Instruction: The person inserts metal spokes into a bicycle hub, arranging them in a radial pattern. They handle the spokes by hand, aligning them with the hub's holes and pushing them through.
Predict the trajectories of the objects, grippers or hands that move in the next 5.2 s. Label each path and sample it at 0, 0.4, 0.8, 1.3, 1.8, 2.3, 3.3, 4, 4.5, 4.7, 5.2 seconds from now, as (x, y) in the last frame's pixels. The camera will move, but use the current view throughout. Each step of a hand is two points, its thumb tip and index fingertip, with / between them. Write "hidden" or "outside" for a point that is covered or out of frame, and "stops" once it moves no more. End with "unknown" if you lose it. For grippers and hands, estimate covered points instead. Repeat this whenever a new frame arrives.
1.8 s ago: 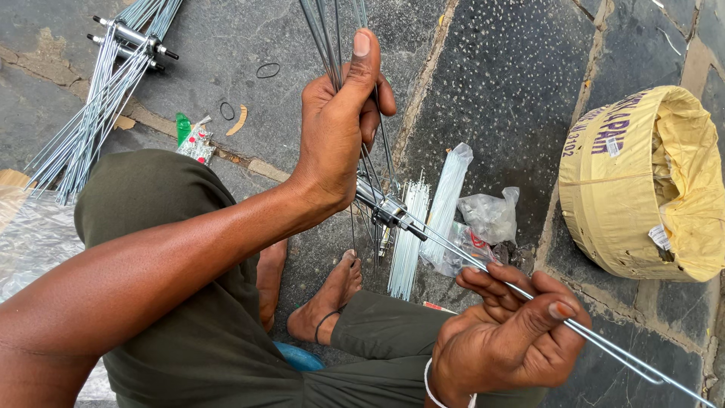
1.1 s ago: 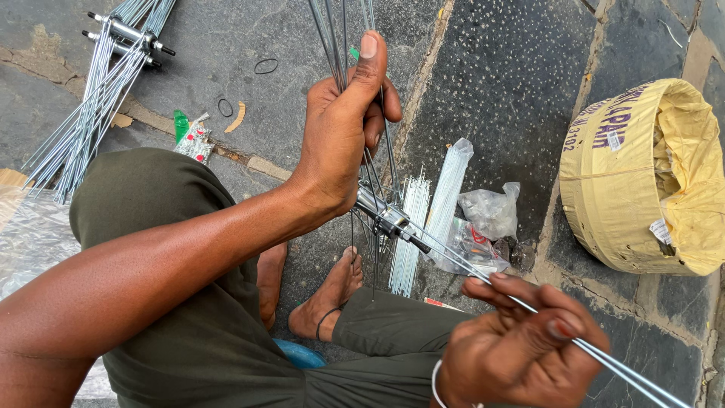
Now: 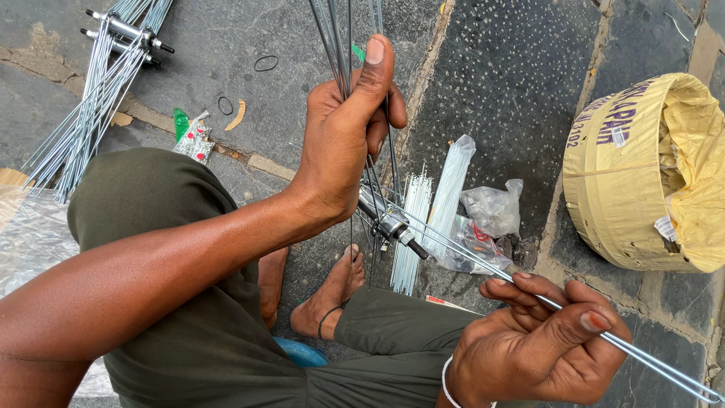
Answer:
bicycle hub with spokes and yellow ring: (385, 221) (385, 222) (386, 222) (389, 218) (378, 230) (374, 228) (388, 162) (372, 181) (382, 187) stops
small bunch of metal spokes: (561, 309) (559, 307) (540, 312) (484, 258) hidden hidden hidden hidden hidden hidden hidden
bundle of metal spokes: hidden hidden hidden hidden hidden hidden hidden (471, 216) outside outside (537, 276)
left hand: (376, 51)/(394, 133) (374, 51)/(393, 132) (372, 49)/(392, 133) (365, 44)/(388, 128) (391, 65)/(399, 146) (392, 69)/(395, 147) (352, 21)/(357, 113) outside/(331, 70) (190, 75)/(267, 107) (190, 71)/(273, 105) (199, 86)/(282, 112)
right hand: (603, 309)/(568, 288) (588, 298)/(552, 279) (546, 300)/(525, 280) (451, 260)/(469, 223) (406, 228)/(408, 211) (402, 214)/(400, 210) (419, 228)/(426, 227) (461, 225)/(465, 229) (617, 334)/(635, 336) outside (466, 247)/(481, 244)

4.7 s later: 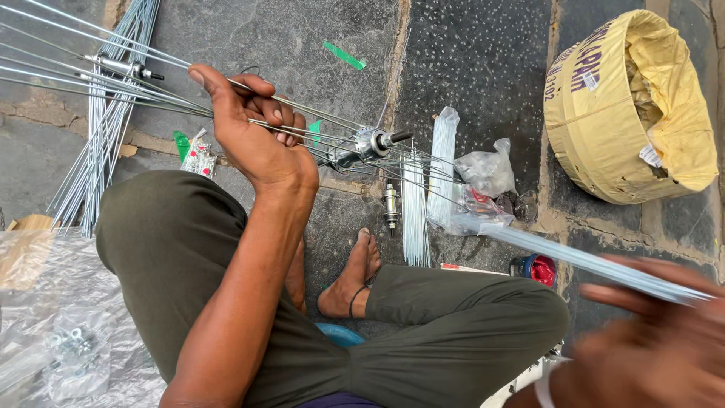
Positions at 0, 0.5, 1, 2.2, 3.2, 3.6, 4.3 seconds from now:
bundle of metal spokes: (606, 269) (510, 196) (531, 377) (579, 254) (595, 205) (598, 269) (594, 301)
left hand: (186, 79)/(257, 97) (196, 88)/(266, 100) (193, 89)/(261, 98) (191, 82)/(254, 97) (188, 87)/(253, 96) (190, 84)/(253, 96) (200, 90)/(257, 101)
right hand: (627, 254)/(644, 262) (446, 187)/(458, 181) (550, 237)/(571, 235) (538, 231)/(555, 237) (541, 203)/(556, 197) (704, 273)/(685, 251) (664, 321)/(639, 294)

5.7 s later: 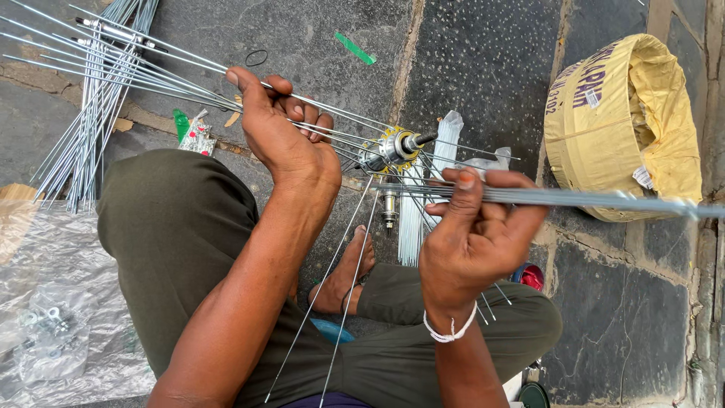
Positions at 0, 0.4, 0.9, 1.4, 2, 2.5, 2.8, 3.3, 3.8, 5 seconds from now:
bicycle hub with spokes and yellow ring: (392, 151) (390, 149) (389, 151) (391, 151) (396, 159) (392, 160) (395, 158) (393, 162) (395, 164) (394, 169)
bundle of metal spokes: (549, 197) (568, 240) (560, 191) (620, 269) (610, 234) (586, 198) (595, 200) (603, 177) (633, 236) (610, 148)
left hand: (226, 78)/(282, 94) (225, 76)/(280, 91) (225, 76)/(282, 92) (226, 72)/(283, 91) (234, 68)/(286, 92) (233, 67)/(288, 91) (233, 66)/(286, 91) (235, 69)/(288, 93) (241, 66)/(291, 93) (244, 66)/(294, 98)
right hand: (466, 170)/(489, 168) (526, 204)/(547, 205) (495, 198)/(503, 191) (680, 266)/(688, 257) (619, 211)/(634, 216) (564, 173)/(579, 180) (570, 170)/(585, 179) (522, 165)/(529, 163) outside/(694, 202) (518, 177)/(507, 166)

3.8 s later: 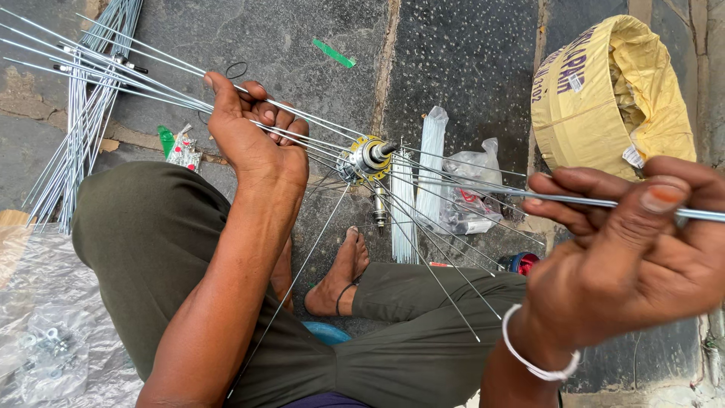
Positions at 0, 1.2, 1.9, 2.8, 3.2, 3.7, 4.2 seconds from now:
bicycle hub with spokes and yellow ring: (365, 160) (365, 165) (330, 143) (317, 123) (335, 149) (343, 149) (340, 152)
bundle of metal spokes: (572, 199) (553, 120) hidden hidden hidden hidden hidden
single metal spoke: hidden hidden hidden (506, 167) (565, 154) (557, 140) (533, 112)
left hand: (203, 78)/(254, 100) (207, 79)/(258, 104) (146, 25)/(206, 66) outside/(211, 12) (251, 3)/(265, 33) stops
right hand: (652, 169)/(624, 161) (471, 158)/(462, 149) (508, 153)/(503, 157) (523, 190)/(523, 183) (516, 173)/(493, 154) (439, 163)/(435, 150) (426, 144)/(420, 117)

